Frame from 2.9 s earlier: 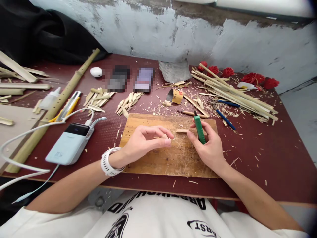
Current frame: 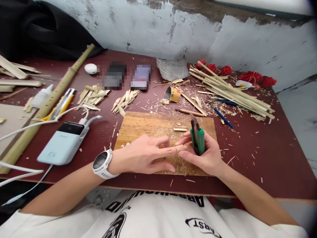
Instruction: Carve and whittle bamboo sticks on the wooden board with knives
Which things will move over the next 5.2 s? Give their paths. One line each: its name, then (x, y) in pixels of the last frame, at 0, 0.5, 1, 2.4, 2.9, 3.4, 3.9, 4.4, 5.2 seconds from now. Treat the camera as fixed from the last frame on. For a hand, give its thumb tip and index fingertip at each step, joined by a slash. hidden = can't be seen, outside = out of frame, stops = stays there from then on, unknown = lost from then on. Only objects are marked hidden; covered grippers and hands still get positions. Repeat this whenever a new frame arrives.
green utility knife: (198, 138) (199, 140) (197, 144) (193, 145) (191, 147) (191, 145) (200, 140) (205, 141) (197, 137)
left hand: (173, 171)/(183, 148) (173, 167)/(184, 147) (171, 173)/(182, 156) (171, 171)/(178, 154) (171, 174)/(177, 154) (171, 179)/(177, 153) (170, 178)/(184, 149) (170, 176)/(180, 151) (172, 169)/(179, 146)
right hand: (180, 156)/(184, 137) (180, 158)/(185, 139) (183, 162)/(185, 145) (178, 158)/(181, 148) (177, 159)/(180, 148) (176, 163)/(178, 145) (180, 157)/(185, 144) (181, 156)/(187, 143) (182, 149)/(185, 138)

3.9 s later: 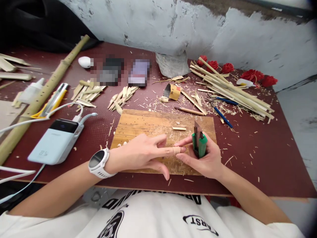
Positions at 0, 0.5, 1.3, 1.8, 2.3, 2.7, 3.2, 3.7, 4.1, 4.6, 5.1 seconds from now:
green utility knife: (200, 141) (205, 142) (197, 137) (193, 126) (201, 129) (204, 132) (203, 133) (204, 134) (189, 138) (182, 143) (183, 140)
short bamboo piece: (179, 128) (179, 128) (179, 128) (178, 130) (177, 132) (175, 141) (174, 141) (176, 142) (168, 130) (167, 133) (165, 131)
left hand: (168, 179)/(183, 149) (168, 177)/(178, 151) (170, 170)/(178, 146) (167, 147)/(166, 144) (170, 145)/(173, 130) (164, 145)/(172, 141) (168, 146)/(172, 141) (172, 150)/(174, 144) (164, 136)/(168, 132) (163, 137)/(168, 134) (164, 138)/(166, 139)
right hand: (178, 157)/(184, 144) (180, 157)/(187, 143) (181, 149)/(185, 138) (185, 133)/(188, 123) (182, 141)/(188, 128) (181, 145)/(188, 130) (182, 145)/(188, 130) (182, 144)/(190, 131) (184, 148)/(184, 132) (179, 151)/(179, 134) (182, 145)/(184, 130)

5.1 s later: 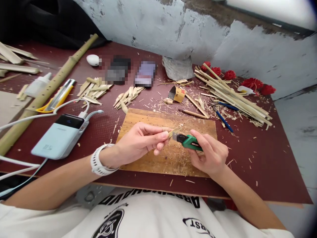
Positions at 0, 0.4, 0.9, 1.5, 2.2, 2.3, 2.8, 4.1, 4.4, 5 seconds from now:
green utility knife: (189, 141) (229, 121) (197, 133) (195, 136) (186, 141) (184, 142) (184, 143) (194, 135) (185, 143) (184, 144)
short bamboo piece: (173, 132) (174, 133) (171, 127) (169, 126) (170, 127) (172, 129) (173, 129) (170, 127) (169, 131) (177, 130)
left hand: (173, 138)/(174, 139) (171, 139)/(173, 135) (170, 133)/(167, 130) (172, 136)/(165, 135) (170, 132)/(168, 129) (170, 133)/(169, 129) (168, 133)/(172, 129) (164, 132)/(166, 130) (167, 137)/(172, 135) (165, 139)/(175, 135)
right hand: (187, 146)/(190, 132) (215, 125)/(223, 116) (193, 140)/(195, 128) (190, 142)/(192, 130) (184, 148)/(185, 131) (183, 149)/(183, 133) (183, 149)/(181, 136) (193, 141)/(193, 132) (184, 151)/(183, 140) (183, 152)/(182, 141)

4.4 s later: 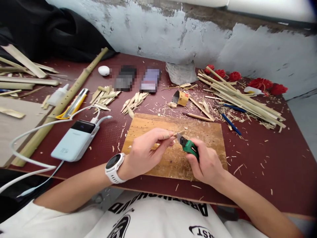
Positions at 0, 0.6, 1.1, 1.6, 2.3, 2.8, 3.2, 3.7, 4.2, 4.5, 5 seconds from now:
green utility knife: (189, 146) (189, 148) (188, 149) (189, 142) (191, 145) (207, 128) (190, 144) (189, 150) (204, 139) (192, 146) (188, 148)
short bamboo piece: (173, 135) (181, 134) (179, 137) (178, 133) (176, 135) (176, 139) (173, 131) (177, 136) (174, 132) (175, 135) (180, 137)
left hand: (171, 141)/(176, 138) (170, 142)/(179, 139) (169, 146)/(176, 144) (170, 142)/(173, 143) (169, 143)/(173, 144) (167, 147)/(172, 145) (166, 140)/(168, 139) (171, 143)/(170, 143) (168, 141)/(167, 141) (167, 141)/(170, 141) (169, 145)/(175, 144)
right hand: (189, 155)/(188, 143) (188, 156)/(187, 144) (187, 156)/(187, 146) (190, 147)/(193, 137) (189, 153)/(190, 141) (202, 135)/(205, 129) (188, 153)/(188, 140) (187, 157)/(185, 145) (203, 140)/(204, 132) (189, 153)/(189, 141) (187, 156)/(186, 143)

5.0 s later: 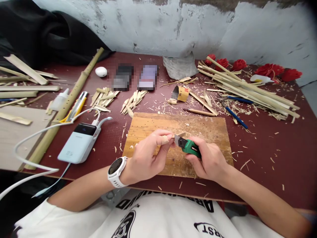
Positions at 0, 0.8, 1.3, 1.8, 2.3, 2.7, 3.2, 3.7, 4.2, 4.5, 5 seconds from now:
green utility knife: (189, 146) (226, 112) (192, 142) (191, 137) (196, 139) (193, 143) (192, 144) (214, 123) (197, 135) (191, 141) (189, 143)
short bamboo piece: (179, 135) (171, 134) (173, 133) (173, 130) (172, 130) (178, 134) (176, 138) (175, 136) (172, 125) (174, 128) (176, 129)
left hand: (168, 144)/(174, 143) (163, 139)/(161, 143) (164, 140)/(167, 141) (167, 138)/(164, 143) (165, 137)/(164, 138) (168, 140)/(177, 134) (169, 143)/(176, 138) (171, 139)/(170, 138) (172, 129)/(171, 126) (174, 132)/(174, 133) (174, 134)/(175, 134)
right hand: (188, 154)/(187, 141) (211, 123)/(215, 118) (190, 149)/(191, 136) (196, 137)/(199, 127) (193, 146)/(194, 133) (191, 150)/(191, 136) (191, 151)/(190, 136) (209, 129)/(212, 120) (194, 143)/(195, 130) (189, 149)/(188, 134) (188, 150)/(187, 135)

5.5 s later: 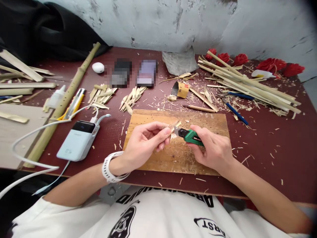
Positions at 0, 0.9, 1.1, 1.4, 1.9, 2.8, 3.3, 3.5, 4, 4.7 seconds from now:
green utility knife: (190, 136) (194, 137) (195, 136) (193, 136) (192, 142) (191, 146) (191, 145) (190, 146) (192, 139) (196, 137)
short bamboo piece: (176, 126) (174, 128) (177, 127) (175, 126) (178, 127) (179, 135) (180, 134) (180, 135) (175, 133) (176, 127)
left hand: (173, 132)/(173, 136) (176, 135)/(173, 129) (174, 131)/(170, 129) (177, 133)/(175, 124) (175, 134)/(177, 124) (178, 140)/(182, 134) (177, 140)/(183, 132) (176, 142)/(183, 134) (178, 137)/(181, 136) (176, 129)/(179, 128)
right hand: (190, 140)/(193, 126) (190, 145)/(191, 133) (192, 143)/(192, 131) (190, 143)/(190, 130) (190, 148)/(188, 133) (189, 153)/(186, 135) (190, 152)/(187, 134) (189, 153)/(188, 135) (190, 145)/(194, 129) (194, 143)/(195, 128)

